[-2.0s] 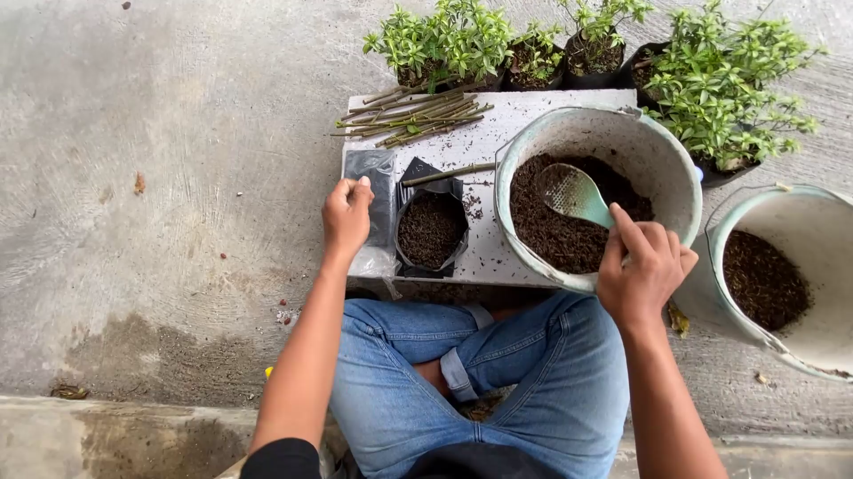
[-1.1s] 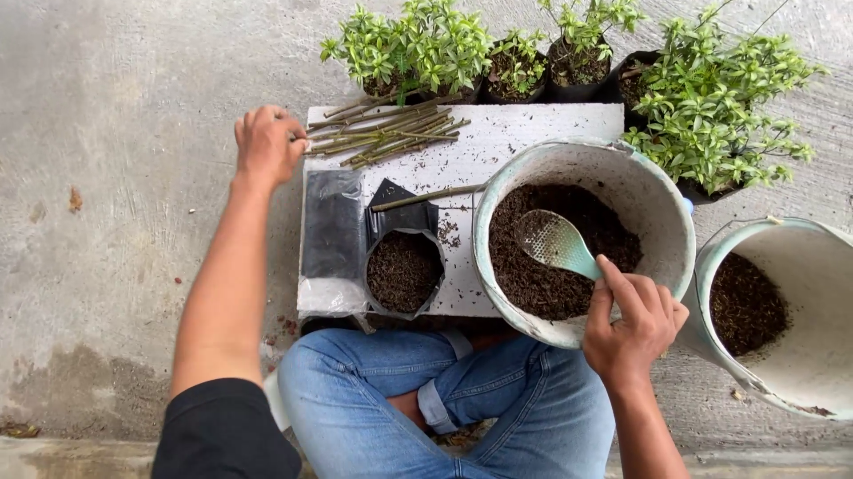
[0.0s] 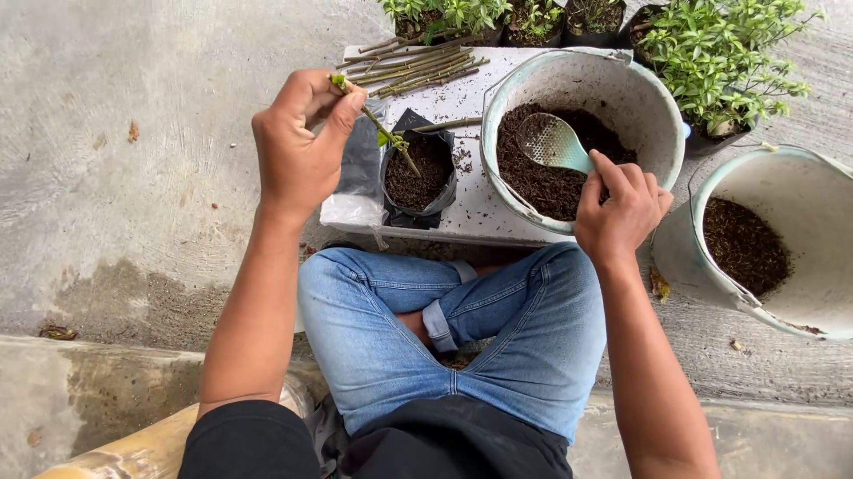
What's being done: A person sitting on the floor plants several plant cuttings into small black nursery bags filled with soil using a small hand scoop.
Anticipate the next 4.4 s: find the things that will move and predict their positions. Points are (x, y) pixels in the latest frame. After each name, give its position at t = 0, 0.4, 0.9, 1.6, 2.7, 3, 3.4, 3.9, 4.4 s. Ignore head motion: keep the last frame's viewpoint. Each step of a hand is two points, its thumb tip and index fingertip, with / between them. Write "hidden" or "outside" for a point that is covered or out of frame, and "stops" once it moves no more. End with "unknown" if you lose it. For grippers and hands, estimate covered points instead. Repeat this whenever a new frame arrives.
teal plastic hand scoop: (561, 145) (562, 142) (562, 140) (560, 139) (499, 129) (439, 154) (430, 157) (444, 170) (409, 174)
plant cutting with small green leaves: (378, 126) (377, 132) (393, 133) (395, 140) (383, 133) (372, 136) (368, 136) (380, 132) (385, 133)
left hand: (360, 95)/(351, 89) (359, 105)/(351, 95) (388, 113)/(384, 108) (399, 117)/(385, 125) (385, 120)/(386, 112) (369, 124)/(375, 125) (368, 121)/(372, 124) (378, 115)/(382, 110) (386, 113)/(386, 114)
right hand: (598, 169)/(593, 152) (600, 168)/(596, 150) (600, 166)/(596, 149) (596, 163)/(594, 146) (538, 175)/(532, 141) (474, 190)/(459, 163) (470, 190)/(451, 167) (486, 206)/(471, 178) (443, 214)/(426, 181)

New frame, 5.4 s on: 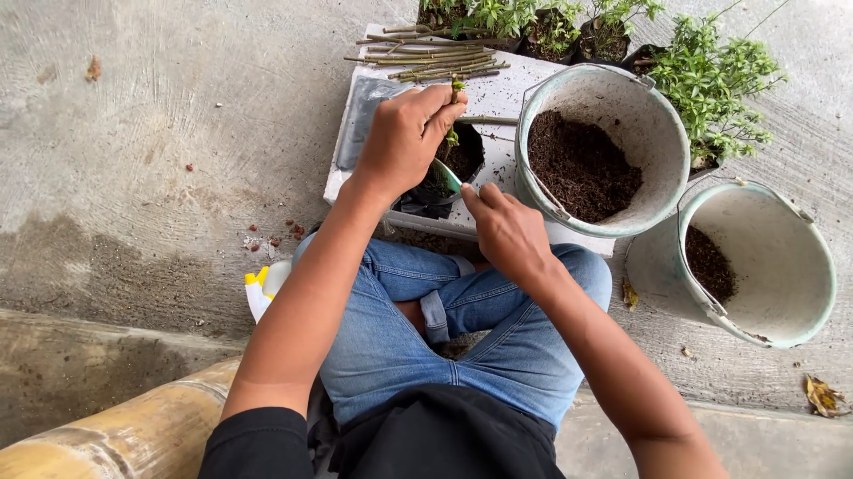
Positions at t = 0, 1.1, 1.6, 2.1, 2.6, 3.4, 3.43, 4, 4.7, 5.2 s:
teal plastic hand scoop: (448, 177) (604, 172) (639, 168) (596, 180) (594, 163) (510, 164) (505, 165) (478, 157) stops
right hand: (481, 210)/(466, 184) (635, 226)/(630, 194) (659, 192)/(648, 184) (616, 196)/(611, 184) (611, 185)/(607, 169) (534, 209)/(531, 175) (527, 210)/(526, 176) (491, 210)/(489, 172) (493, 205)/(491, 168) (497, 203)/(490, 167)

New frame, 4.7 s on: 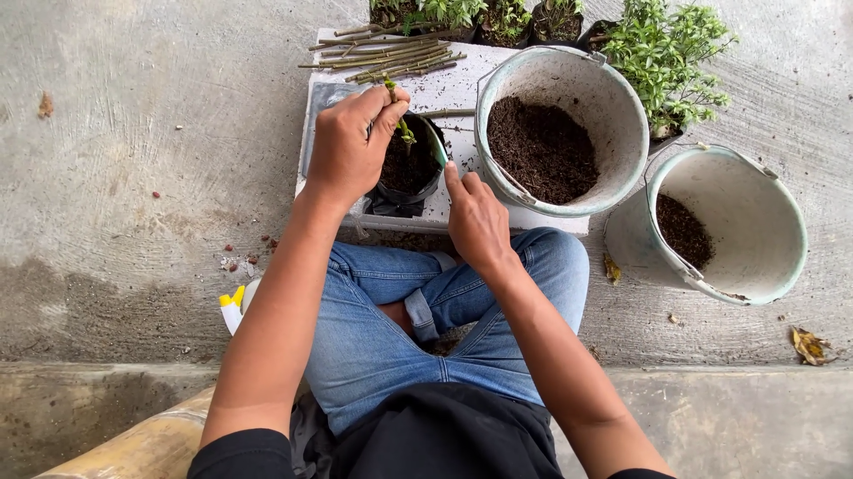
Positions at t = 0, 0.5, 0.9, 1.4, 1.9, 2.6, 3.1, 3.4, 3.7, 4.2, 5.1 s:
teal plastic hand scoop: (439, 148) (441, 148) (428, 140) (434, 151) (441, 152) (426, 157) (422, 161) (418, 161) (424, 163) (453, 157) (575, 119)
right hand: (460, 196)/(452, 159) (464, 194)/(452, 159) (459, 188)/(444, 156) (462, 194)/(448, 168) (468, 188)/(452, 165) (464, 162)/(472, 166) (460, 163)/(463, 166) (465, 159)/(457, 164) (470, 157)/(465, 166) (508, 167)/(494, 166) (594, 136)/(593, 134)

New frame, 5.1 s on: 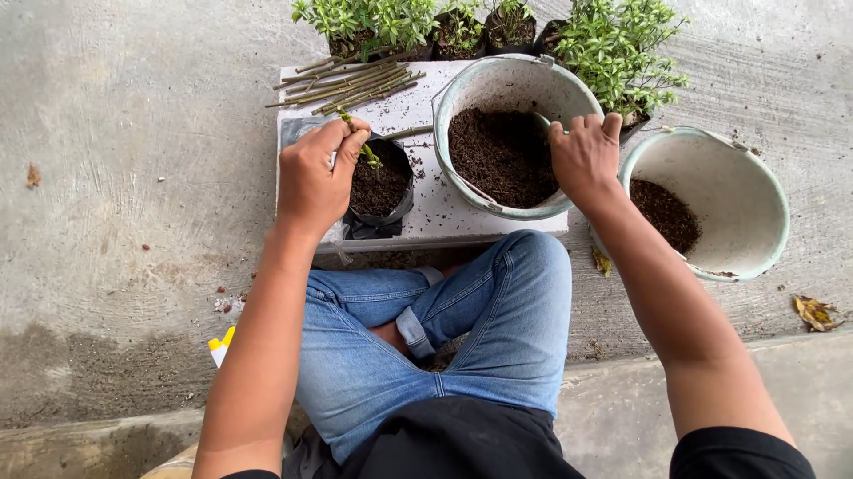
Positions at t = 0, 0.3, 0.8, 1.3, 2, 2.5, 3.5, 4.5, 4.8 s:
teal plastic hand scoop: (542, 121) (523, 155) (511, 148) (534, 143) (484, 176) (389, 210) (389, 200) (393, 192) (392, 192)
right hand: (563, 136)/(562, 133) (554, 160)/(543, 154) (534, 157)/(526, 142) (560, 160)/(555, 143) (525, 201)/(515, 179) (423, 226)/(411, 210) (417, 219)/(406, 204) (429, 202)/(417, 191) (429, 215)/(407, 198)

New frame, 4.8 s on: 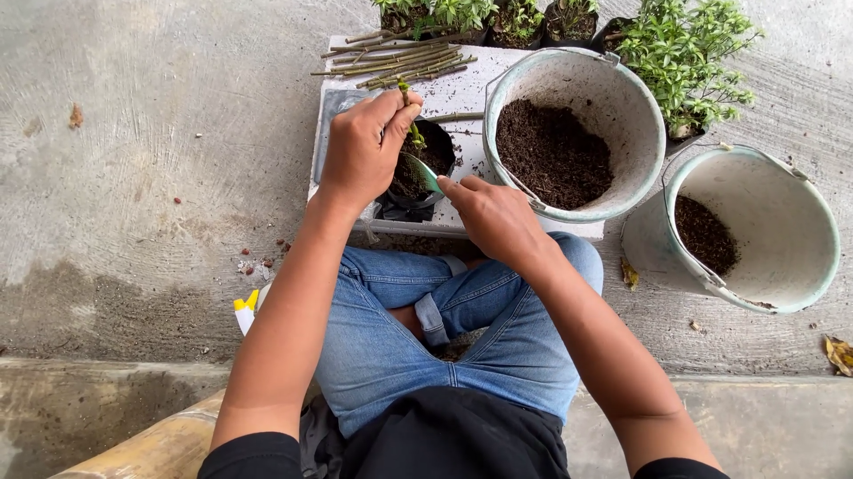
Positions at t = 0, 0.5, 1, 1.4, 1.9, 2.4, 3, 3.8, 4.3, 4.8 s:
teal plastic hand scoop: (424, 173) (417, 183) (416, 186) (424, 170) (425, 163) (416, 167) (418, 169) (409, 182) (413, 172) (426, 168)
right hand: (459, 202)/(438, 181) (458, 207)/(435, 186) (461, 202)/(435, 188) (467, 186)/(442, 169) (473, 196)/(451, 175) (444, 220)/(431, 181) (438, 222)/(430, 182) (433, 233)/(419, 198) (453, 209)/(428, 187) (482, 183)/(453, 176)

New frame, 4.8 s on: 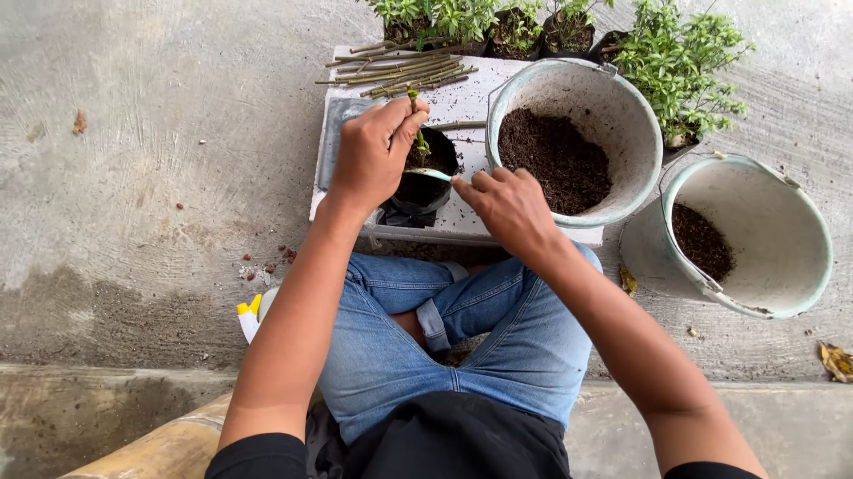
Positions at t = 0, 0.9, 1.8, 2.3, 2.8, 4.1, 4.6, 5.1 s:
teal plastic hand scoop: (431, 173) (446, 168) (437, 178) (531, 135) (598, 124) (556, 160) (570, 150) (545, 148)
right hand: (485, 188)/(457, 182) (495, 164)/(482, 163) (485, 164)/(472, 168) (600, 144)/(573, 135) (627, 135)/(616, 128) (584, 168)/(575, 156) (602, 169)/(595, 153) (587, 172)/(575, 152)

